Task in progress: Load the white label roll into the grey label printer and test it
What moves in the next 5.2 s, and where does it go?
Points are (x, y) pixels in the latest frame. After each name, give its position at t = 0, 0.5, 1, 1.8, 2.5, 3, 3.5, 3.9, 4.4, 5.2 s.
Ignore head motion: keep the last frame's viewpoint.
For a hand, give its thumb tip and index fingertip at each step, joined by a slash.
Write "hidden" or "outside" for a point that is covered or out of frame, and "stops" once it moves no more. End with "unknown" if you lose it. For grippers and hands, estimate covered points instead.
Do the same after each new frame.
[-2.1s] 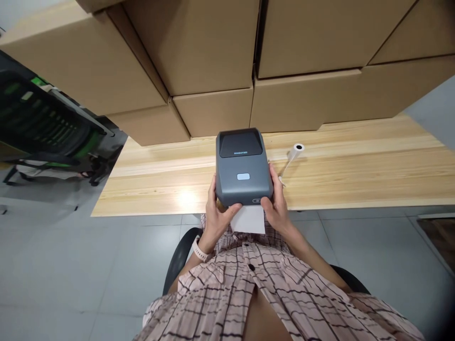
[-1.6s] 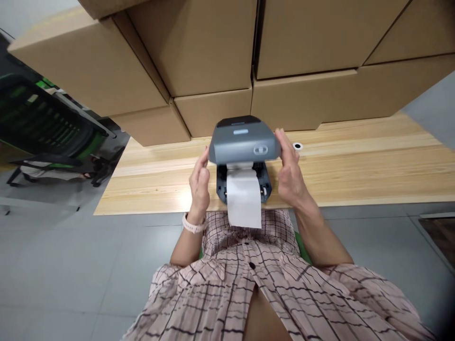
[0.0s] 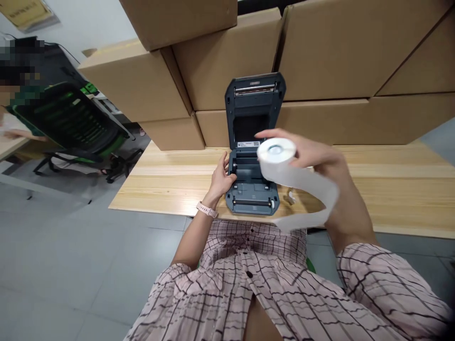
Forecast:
small white paper roll: (306, 166) (306, 166) (306, 166) (251, 180) stops
left hand: (236, 177)/(227, 149) (234, 178)/(228, 150) (234, 179)/(232, 151) (234, 177)/(234, 155) (234, 177)/(234, 156) (236, 177)/(235, 155) (238, 176)/(234, 153) (240, 174)/(235, 153) (241, 171)/(235, 153) (244, 170)/(235, 153)
right hand: (276, 172)/(254, 137) (276, 161)/(277, 144) (305, 166)/(303, 151) (246, 178)/(239, 176) (262, 229)/(242, 185) (254, 199)/(240, 193) (262, 206)/(238, 203) (264, 208)/(239, 205) (260, 208)/(239, 206) (262, 211)/(239, 207)

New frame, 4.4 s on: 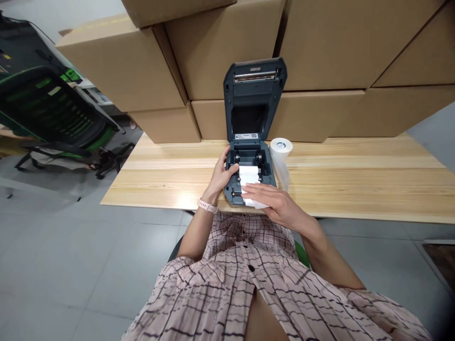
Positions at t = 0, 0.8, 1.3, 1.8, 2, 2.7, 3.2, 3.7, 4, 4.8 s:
grey label printer with hinged lid: (250, 137) (250, 137) (250, 137) (250, 139) (254, 152) (251, 167) (251, 168) (251, 168) (251, 168) (250, 140)
left hand: (240, 164)/(233, 145) (243, 162)/(233, 146) (247, 175)/(231, 151) (250, 200)/(224, 168) (239, 200)/(218, 169) (246, 183)/(227, 159) (229, 201)/(230, 206) (257, 210)/(255, 222) (218, 193)/(224, 199) (238, 165)/(230, 153)
right hand: (259, 200)/(239, 198) (261, 203)/(238, 199) (267, 217)/(252, 193) (301, 38)/(267, 53) (292, 142)/(272, 129) (268, 191)/(257, 183) (271, 189)/(257, 185) (261, 191)/(251, 180) (252, 188)/(248, 180) (279, 59)/(285, 27)

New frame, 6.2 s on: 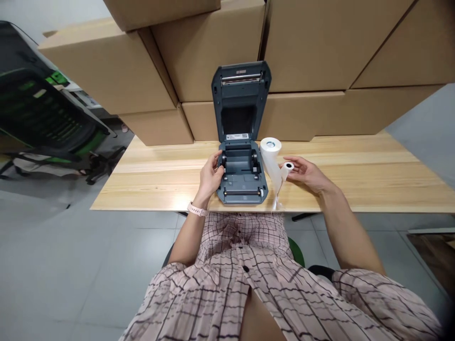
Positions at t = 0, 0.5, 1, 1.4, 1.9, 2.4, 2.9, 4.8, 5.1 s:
grey label printer with hinged lid: (241, 139) (241, 139) (241, 139) (241, 139) (241, 139) (241, 139) (241, 139) (241, 166) (241, 167)
large white label roll: (270, 152) (271, 152) (254, 145) (240, 164) stops
right hand: (287, 175)/(285, 159) (273, 160)/(266, 140) (255, 153)/(248, 137) (235, 175)/(234, 162) (235, 194)/(229, 179) (231, 208)/(228, 187) (232, 208)/(230, 189) (264, 188)/(249, 166) (261, 185)/(248, 178)

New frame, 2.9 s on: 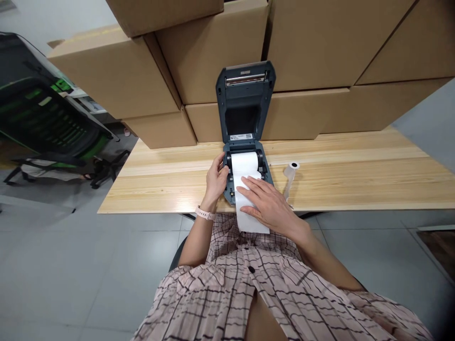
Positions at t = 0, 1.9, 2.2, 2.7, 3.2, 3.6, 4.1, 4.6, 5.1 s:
grey label printer with hinged lid: (245, 138) (248, 167) (247, 167) (247, 167) (247, 168) (247, 168) (247, 167) (248, 166) (244, 140)
right hand: (239, 209)/(236, 190) (273, 188)/(256, 166) (269, 185)/(255, 178) (268, 191)/(255, 182) (272, 188)/(254, 182) (252, 184)/(247, 178) (271, 191)/(273, 169) (276, 189)/(275, 165) (266, 73)/(277, 47)

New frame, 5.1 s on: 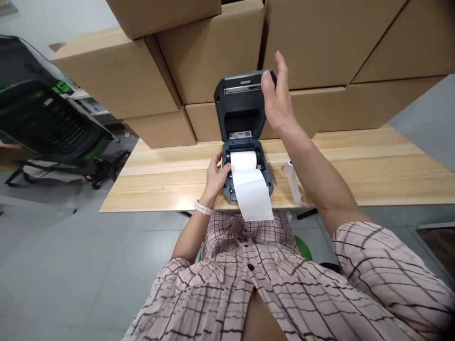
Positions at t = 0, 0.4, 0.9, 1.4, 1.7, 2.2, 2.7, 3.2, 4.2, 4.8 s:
large white label roll: (244, 161) (244, 161) (244, 162) (290, 139) (277, 141) (274, 144) stops
small white paper roll: (288, 168) (288, 168) (288, 168) (288, 168) (288, 168) (288, 168) (281, 159) (240, 169) (244, 169) (244, 169)
left hand: (229, 162)/(224, 148) (227, 167)/(224, 155) (227, 167)/(227, 158) (226, 168)/(227, 158) (226, 168)/(227, 158) (226, 169)/(227, 158) (226, 168)/(227, 156) (226, 167)/(226, 156) (230, 164)/(225, 154) (232, 163)/(225, 149)
right hand: (263, 72)/(274, 47) (240, 121)/(243, 110) (237, 171)/(231, 156) (287, 146)/(282, 114) (270, 142)/(273, 119) (292, 162)/(288, 153) (281, 170)/(265, 156) (240, 173)/(230, 163) (249, 218)/(234, 184) (255, 198)/(235, 188)

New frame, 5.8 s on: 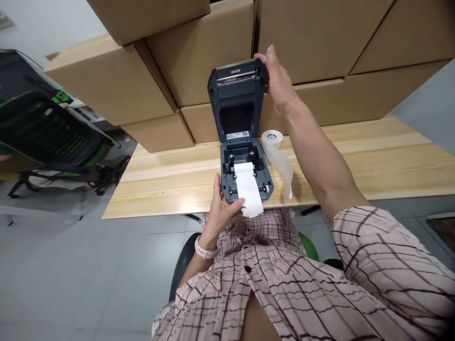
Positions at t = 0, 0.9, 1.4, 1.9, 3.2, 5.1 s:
grey label printer with hinged lid: (241, 136) (244, 164) stops
large white label roll: (272, 143) (272, 143) (272, 143) (272, 143) (272, 143) (243, 161)
small white paper roll: (244, 169) hidden hidden hidden (242, 166) (295, 165)
left hand: (245, 197)/(218, 171) (238, 183)/(216, 163) unknown
right hand: (272, 47)/(253, 59) (270, 182)/(248, 173) (271, 181)/(250, 175) (245, 182)/(242, 175) (236, 172)/(228, 168) (245, 172)/(237, 156)

